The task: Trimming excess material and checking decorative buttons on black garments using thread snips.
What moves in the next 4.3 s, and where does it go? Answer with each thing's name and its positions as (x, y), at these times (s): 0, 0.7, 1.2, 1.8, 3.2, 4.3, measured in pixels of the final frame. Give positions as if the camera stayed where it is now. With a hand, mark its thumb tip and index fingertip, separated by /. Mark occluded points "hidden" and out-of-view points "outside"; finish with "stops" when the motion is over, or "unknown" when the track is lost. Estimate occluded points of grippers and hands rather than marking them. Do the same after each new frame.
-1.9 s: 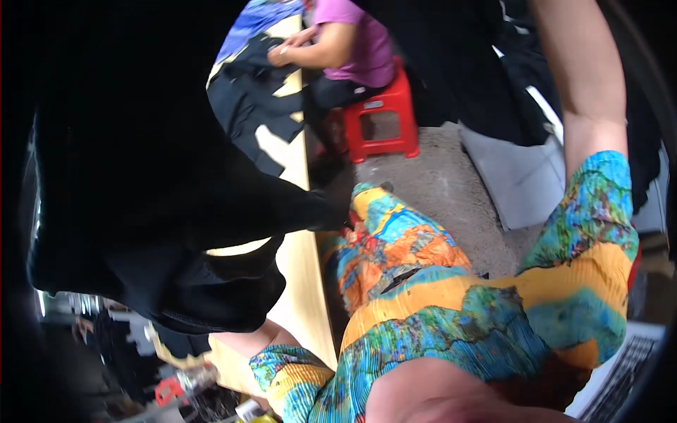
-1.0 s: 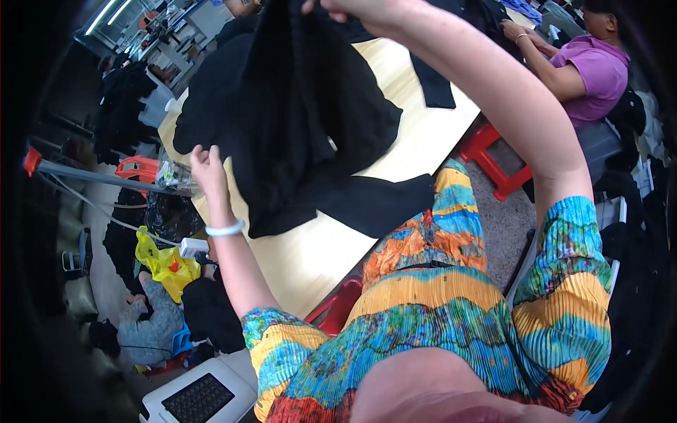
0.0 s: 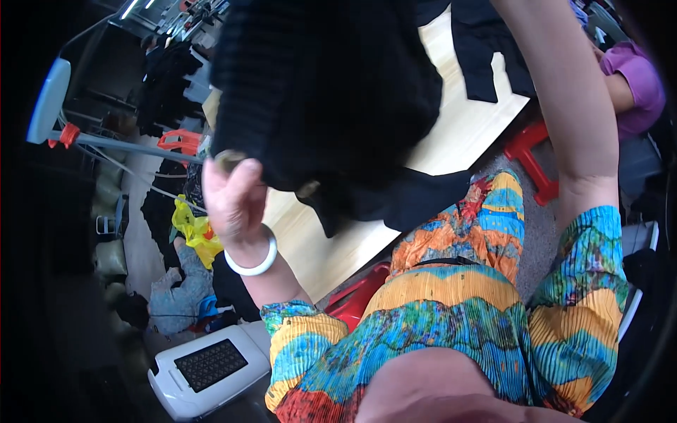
black buttoned cardigan: (328, 111) (407, 164) (405, 162) (417, 158) (409, 166) (409, 162)
metal thread snips: hidden (408, 107) (412, 119) (431, 111) (421, 120) (419, 144)
left hand: (251, 161)/(248, 136) (371, 142)/(372, 113) (382, 150)/(371, 130) (383, 127)/(384, 125) (392, 147)/(392, 130) (394, 135)/(397, 139)
right hand: outside (391, 126)/(381, 113) (397, 137)/(390, 135) (417, 117)/(410, 123) (409, 135)/(407, 144) (428, 151)/(434, 142)

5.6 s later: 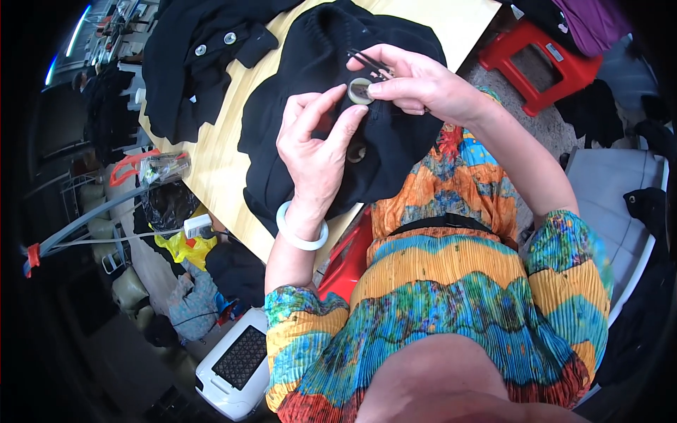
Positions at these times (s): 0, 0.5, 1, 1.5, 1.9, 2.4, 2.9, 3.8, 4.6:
metal thread snips: (372, 66) (368, 71) (369, 70) (368, 74) (367, 90) (366, 113) (395, 87) (395, 35) (365, 83)
left hand: (361, 113)/(345, 91) (343, 103)/(348, 103) (350, 115)/(349, 112) (336, 110)/(335, 113) (322, 105)/(334, 105) (340, 107)/(349, 105) (314, 86)/(326, 85) (334, 124)/(339, 96) (336, 120)/(327, 101)
right hand: (373, 88)/(353, 68) (366, 93)/(350, 69) (364, 92)/(352, 77) (363, 94)/(352, 79) (394, 111)/(377, 108) (382, 116)/(367, 123) (373, 102)/(377, 65) (382, 50)/(384, 25) (357, 103)/(343, 64)

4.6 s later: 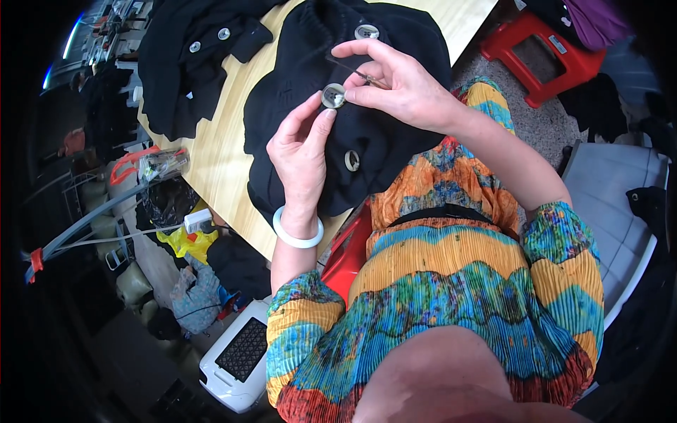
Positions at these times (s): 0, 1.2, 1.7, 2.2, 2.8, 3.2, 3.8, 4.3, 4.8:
black buttoned cardigan: (344, 106) (348, 106) (345, 112) (347, 109) (350, 103) (348, 104) (339, 104) (308, 117) (307, 84)
metal thread snips: (360, 74) (354, 98) (359, 81) (443, 71) (413, 72) (361, 26) (355, 56) (299, 2) outside
left hand: (331, 112)/(322, 93) (325, 97)/(328, 102) (296, 96)/(302, 96) (337, 127)/(325, 110) (345, 95)/(348, 97) (338, 103)/(332, 84) (280, 107)/(286, 95) (291, 135)/(255, 137) (199, 156)/(197, 142)
right hand: (351, 95)/(336, 55) (364, 106)/(367, 90) (370, 88)/(370, 76) (424, 81)/(436, 48) (393, 81)/(398, 45) (339, 55)/(341, 16) (338, 91)/(323, 38) (250, 64)/(245, 13) unknown

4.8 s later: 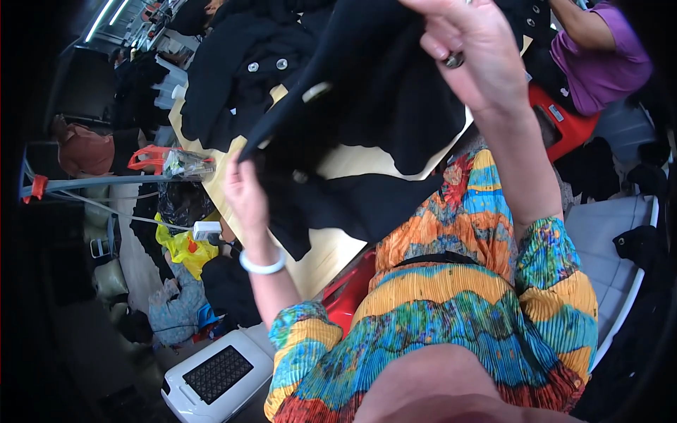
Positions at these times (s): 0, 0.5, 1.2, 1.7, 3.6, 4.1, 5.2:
black buttoned cardigan: (365, 122) (375, 152) (372, 151) (377, 150) (374, 157) stops
metal thread snips: (453, 55) (418, 44) (405, 54) (402, 116) (425, 100) (426, 116) (387, 126)
left hand: (245, 160)/(246, 148) (332, 200)/(332, 205) (353, 145)/(347, 111) (364, 145)/(353, 109) (350, 153)/(360, 141) (358, 164)/(353, 137) (370, 166)/(368, 149)
right hand: outside (396, 58)/(400, 46) (387, 67)/(392, 52) (387, 138)/(386, 90) (398, 109)/(400, 86) (402, 129)/(406, 102) (370, 147)/(368, 118)

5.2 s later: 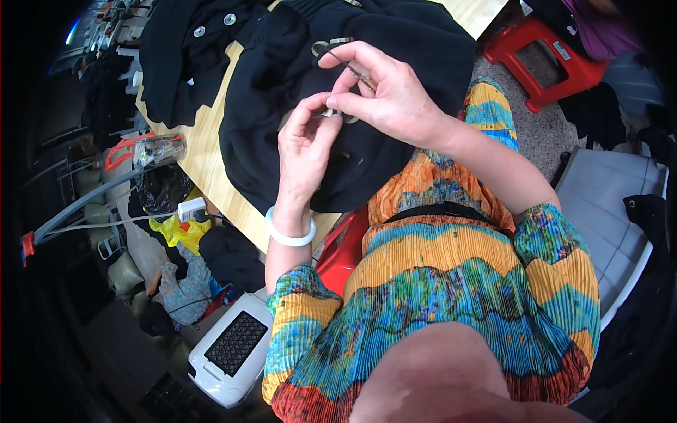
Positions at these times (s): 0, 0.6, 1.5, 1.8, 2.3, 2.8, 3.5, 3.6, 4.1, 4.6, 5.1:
black buttoned cardigan: (344, 106) (342, 106) (346, 105) (348, 106) (342, 110) (344, 111) (344, 93) (344, 95) (342, 101) (352, 94) (351, 95)
metal thread snips: (352, 70) (390, 50) (404, 62) (370, 105) (352, 114) (399, 75) (390, 125) (390, 125) (415, 89) (386, 134) (380, 137)
left hand: (342, 119)/(336, 99) (333, 113)/(324, 110) (353, 101)/(346, 104) (320, 100)/(322, 104) (324, 102)/(327, 111) (337, 125)/(329, 125) (355, 115)/(364, 116) (359, 119)/(365, 121) (331, 126)/(340, 103) (332, 138)/(335, 109) (339, 139)/(341, 110)
right hand: (334, 99)/(327, 64) (364, 76)/(362, 52) (381, 83)/(383, 62) (374, 113)/(377, 91) (357, 121)/(356, 103) (388, 95)/(388, 62) (394, 122)/(381, 96) (397, 119)/(380, 99) (407, 106)/(412, 81) (383, 147)/(387, 138) (383, 148)/(383, 136)

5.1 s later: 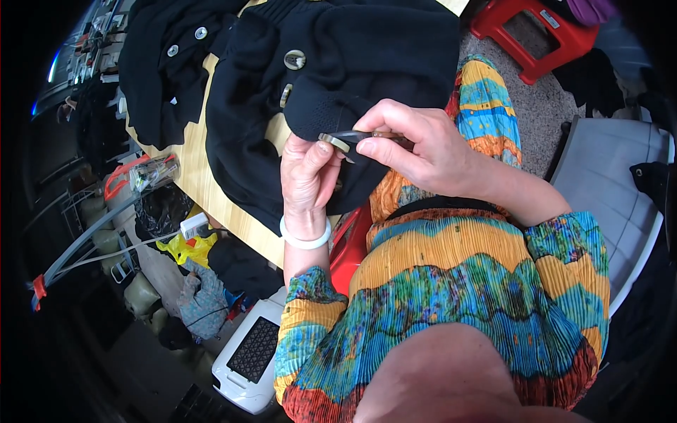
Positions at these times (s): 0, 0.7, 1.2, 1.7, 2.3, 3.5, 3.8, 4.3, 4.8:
metal thread snips: (365, 136) (424, 16) (349, 28) (328, 21) (334, 99) (392, 57) (362, 77) (382, 44) (339, 54)
left hand: (322, 145)/(320, 112) (299, 90)/(314, 76) (282, 72)/(307, 68) (321, 119)/(316, 101) (300, 127)/(313, 101) (307, 110)/(319, 102) (309, 93)/(323, 85) (296, 94)/(326, 75) (260, 82)/(293, 68)
right hand: (369, 148)/(368, 135) (390, 30)/(384, 13) (329, 57)/(331, 27) (306, 51)/(311, 22) (329, 110)/(300, 82) (356, 80)/(349, 49) (345, 105)/(337, 46) (354, 64)/(348, 34) (321, 87)/(315, 48)

